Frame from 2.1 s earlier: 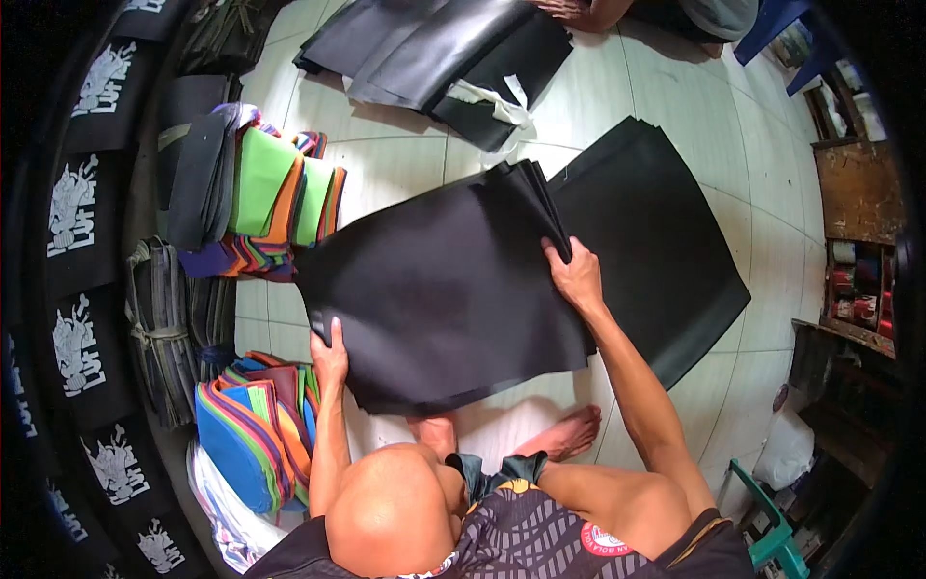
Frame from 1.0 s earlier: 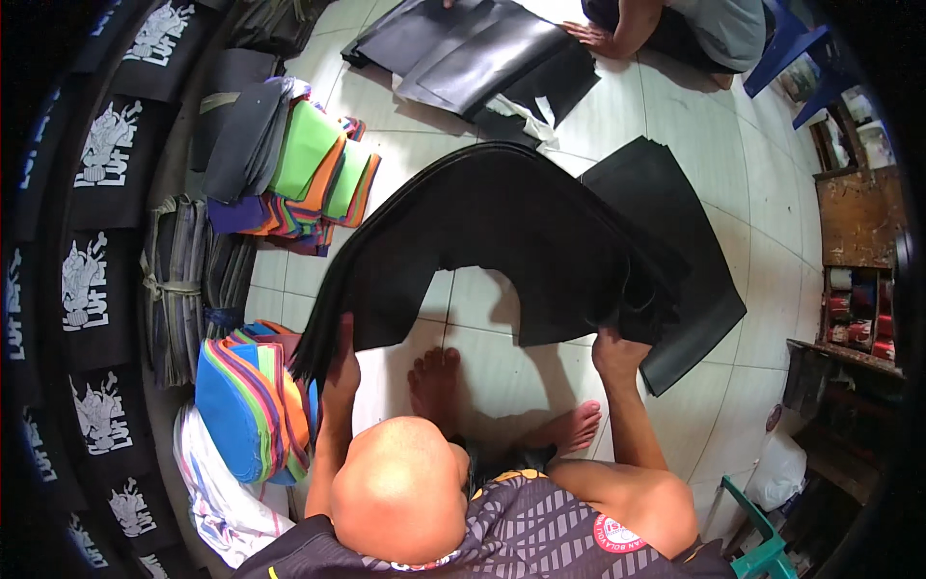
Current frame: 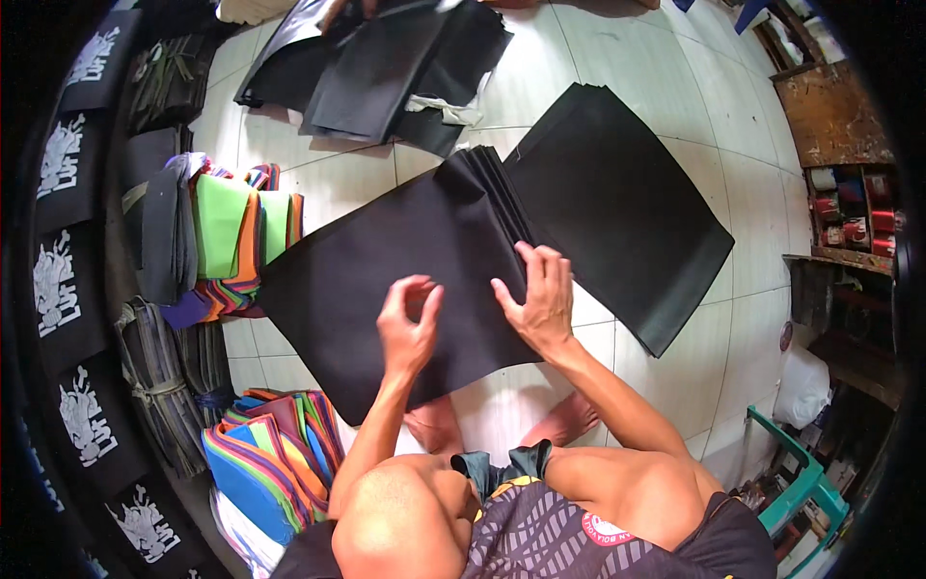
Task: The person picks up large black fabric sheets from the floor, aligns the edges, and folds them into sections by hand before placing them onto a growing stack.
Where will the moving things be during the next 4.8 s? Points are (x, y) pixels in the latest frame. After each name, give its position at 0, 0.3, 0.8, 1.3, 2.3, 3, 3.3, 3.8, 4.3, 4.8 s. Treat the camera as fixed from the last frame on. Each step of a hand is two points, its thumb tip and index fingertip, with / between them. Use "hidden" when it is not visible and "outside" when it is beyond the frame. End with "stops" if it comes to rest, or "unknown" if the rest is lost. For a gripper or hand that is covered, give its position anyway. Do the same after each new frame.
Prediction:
stack of black fabric sheets with folded edges: (398, 282) (400, 290) (403, 294) (426, 296) (393, 294) (390, 282) (392, 285) (394, 290) (397, 285) (399, 281)
left hand: (444, 291)/(424, 284) (476, 203)/(438, 190) (442, 191)/(443, 149) (451, 225)/(462, 211) (315, 326)/(287, 336) (465, 271)/(452, 257) (482, 252)/(463, 250) (433, 234)/(432, 250) (467, 250)/(436, 240) (474, 247)/(468, 243)
right hand: (502, 282)/(527, 242) (476, 277)/(494, 250) (483, 260)/(498, 251) (493, 276)/(510, 274) (522, 288)/(530, 297) (480, 304)/(500, 267) (488, 277)/(499, 262) (516, 272)/(517, 265) (518, 266)/(523, 243) (508, 267)/(519, 241)

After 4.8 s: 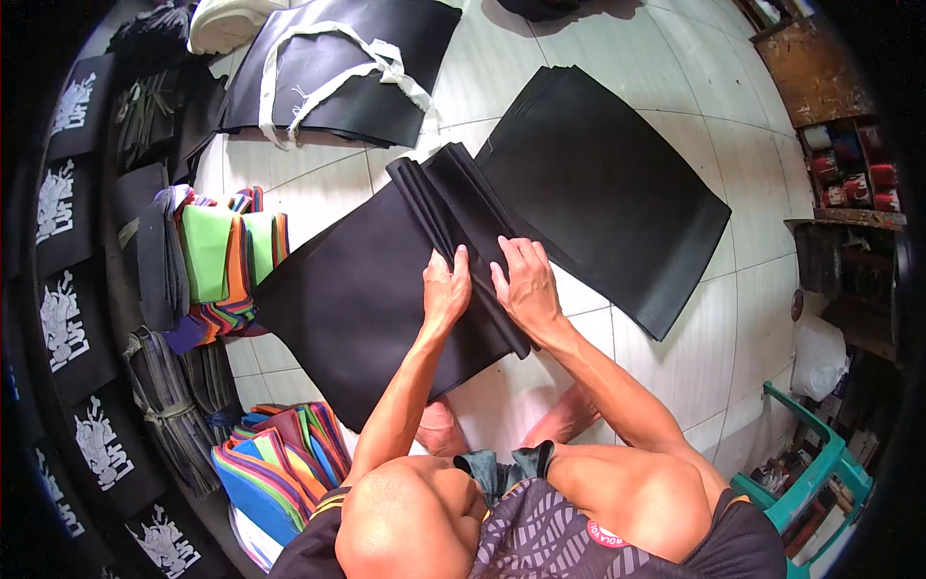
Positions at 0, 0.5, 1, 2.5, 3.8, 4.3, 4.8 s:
left hand: (460, 246)/(455, 242) (468, 241)/(456, 238) (467, 237)/(456, 232) (463, 228)/(455, 243) (461, 234)/(450, 244) (454, 233)/(443, 252) (462, 234)/(449, 249)
right hand: (496, 263)/(504, 235) (501, 257)/(501, 235) (501, 258)/(495, 230) (488, 260)/(485, 235) (483, 268)/(485, 235) (469, 275)/(476, 240) (460, 296)/(472, 245)

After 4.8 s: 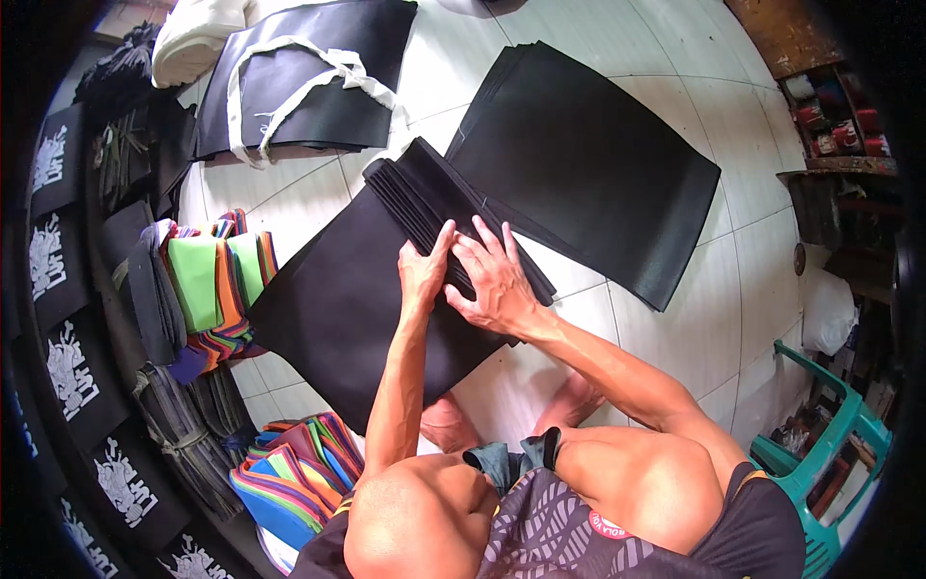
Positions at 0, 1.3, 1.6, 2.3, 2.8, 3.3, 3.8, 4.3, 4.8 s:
stack of black fabric sheets with folded edges: (379, 287) (382, 287) (384, 288) (391, 285) (394, 284) (392, 285) (398, 285) (398, 286) (399, 276)
left hand: (446, 227)/(436, 244) (447, 228)/(434, 238) (445, 225)/(434, 237) (445, 222)/(436, 231) (451, 224)/(438, 232) (451, 229)/(435, 238) (454, 228)/(438, 237) (459, 235)/(431, 237) (466, 229)/(423, 222)
right hand: (451, 291)/(456, 238) (451, 299)/(462, 235) (450, 303)/(458, 238) (451, 297)/(472, 229) (448, 302)/(466, 240) (452, 300)/(465, 241) (458, 298)/(467, 244) (475, 258)/(510, 227) (485, 274)/(496, 242)

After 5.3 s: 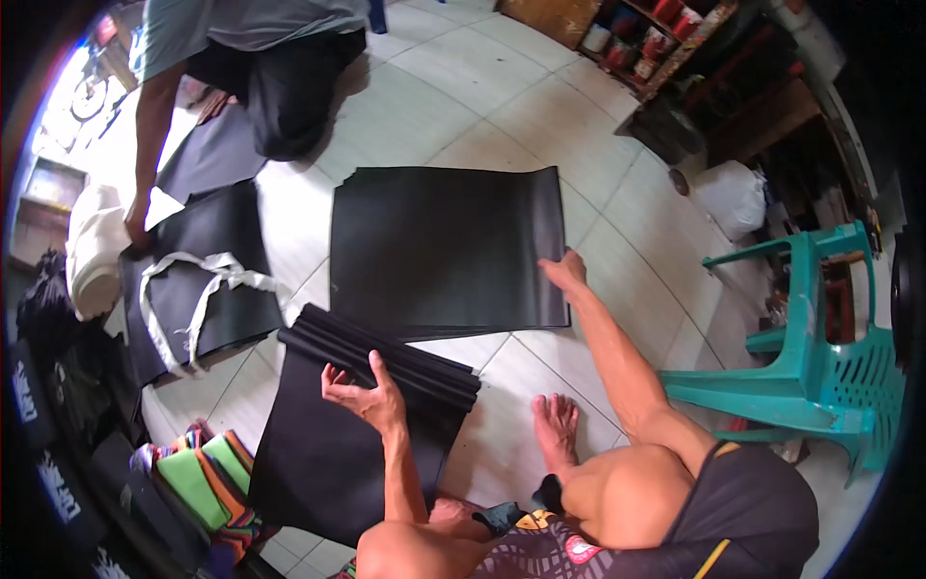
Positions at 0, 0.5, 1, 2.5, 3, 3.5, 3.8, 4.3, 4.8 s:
stack of black fabric sheets with folded edges: (354, 431) (332, 431) (428, 434) stops
flat stack of black fabric sheets: (449, 252) (521, 258) (584, 313) stops
black fabric sheet: hidden hidden hidden (642, 206) (603, 252) (675, 224) (694, 233) (657, 207) (628, 355)
left hand: (370, 355)/(328, 366) (439, 419)/(428, 392) (456, 340)/(442, 331) (552, 190)/(517, 158) (550, 179)/(551, 187) (525, 89)/(496, 102) (525, 111)/(459, 59) (499, 74)/(504, 26) (509, 368)/(508, 337)
right hand: (534, 263)/(553, 257) (609, 272)/(614, 259) (536, 283)/(560, 250) (717, 203)/(692, 186) (709, 251)/(676, 227) (724, 212)/(718, 185) (736, 211)/(744, 178) (763, 190)/(771, 166) (755, 271)/(754, 255)

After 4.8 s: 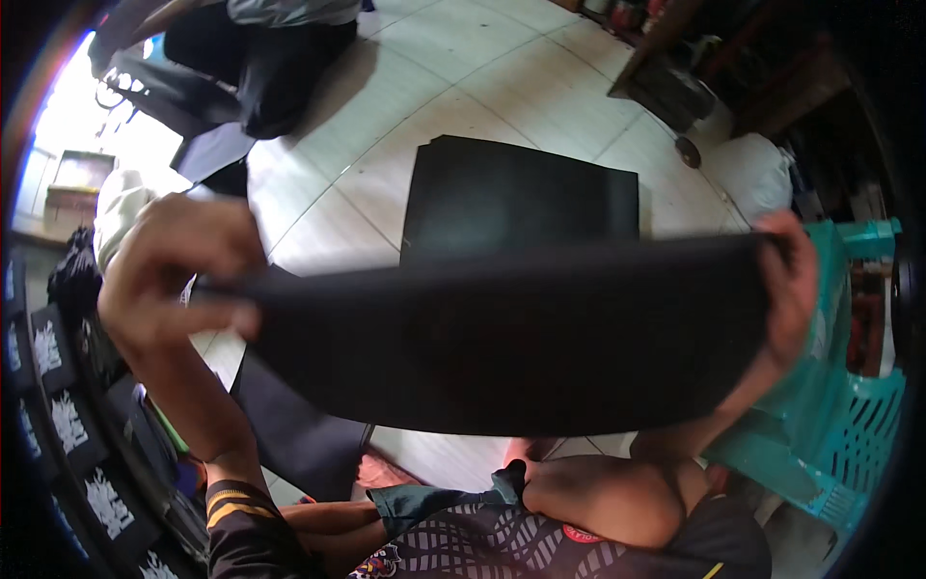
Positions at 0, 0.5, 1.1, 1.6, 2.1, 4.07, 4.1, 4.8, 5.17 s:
black fabric sheet: (514, 340) (500, 361) (476, 404) stops
black fabric sheet: hidden hidden (593, 146) (586, 215) (484, 224) (513, 258) (536, 250) (540, 195) (552, 170)
left hand: (259, 321)/(271, 295) (416, 280)/(417, 262) (488, 212)/(467, 205) (453, 221)/(454, 216) (426, 201)/(412, 194) (460, 148)/(435, 146) (472, 146)/(448, 137) (414, 131)/(412, 154) outside
right hand: (737, 253)/(739, 231) (611, 252)/(636, 242) (689, 119)/(685, 105) (736, 72)/(719, 45) (479, 237)/(502, 210) (629, 231)/(623, 191) (664, 228)/(656, 185) (674, 153)/(682, 129) unknown

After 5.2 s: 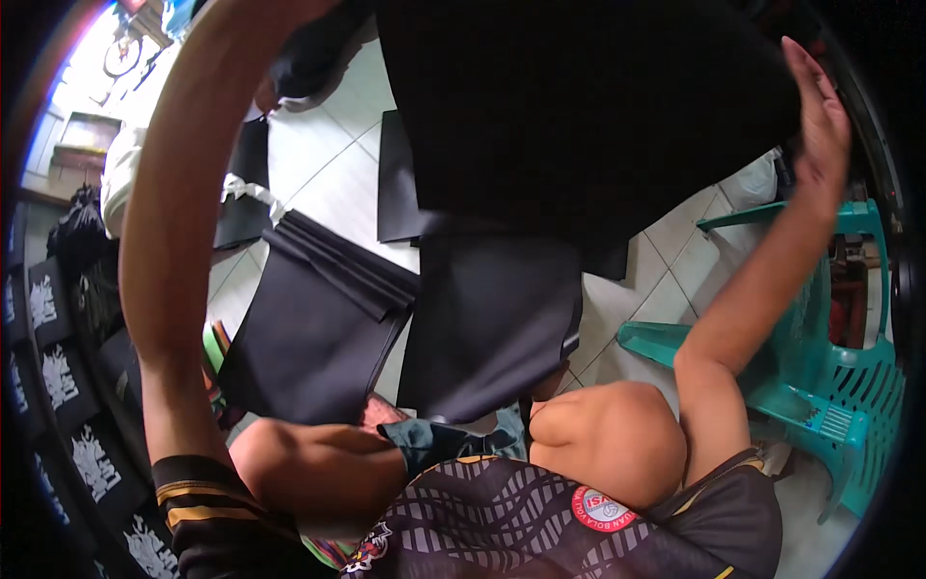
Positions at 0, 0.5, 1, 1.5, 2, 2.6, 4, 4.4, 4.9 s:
stack of black fabric sheets with folded edges: (318, 321) (318, 321) (318, 321) (318, 321) (318, 321) (318, 321) (318, 321) (307, 332) (300, 349)
black fabric sheet: (572, 116) (511, 134) (505, 327) (494, 329) (519, 304) (521, 300) (503, 299) stops
black fabric sheet: hidden hidden (500, 160) (501, 163) (488, 148) (463, 133) stops
left hand: outside (202, 87)/(229, 66) (429, 210)/(419, 213) (486, 220)/(476, 187) (507, 197)/(493, 176) (477, 190)/(457, 178) (430, 257)/(423, 238) (320, 254)/(295, 260) (323, 289)/(301, 288)
right hand: (785, 52)/(789, 38) (864, 237)/(869, 202) (596, 240)/(596, 230) (557, 247)/(577, 240) (605, 236)/(627, 222) (577, 232)/(588, 212) (572, 184)/(584, 173) (407, 295)/(399, 279) (357, 312)/(346, 286)

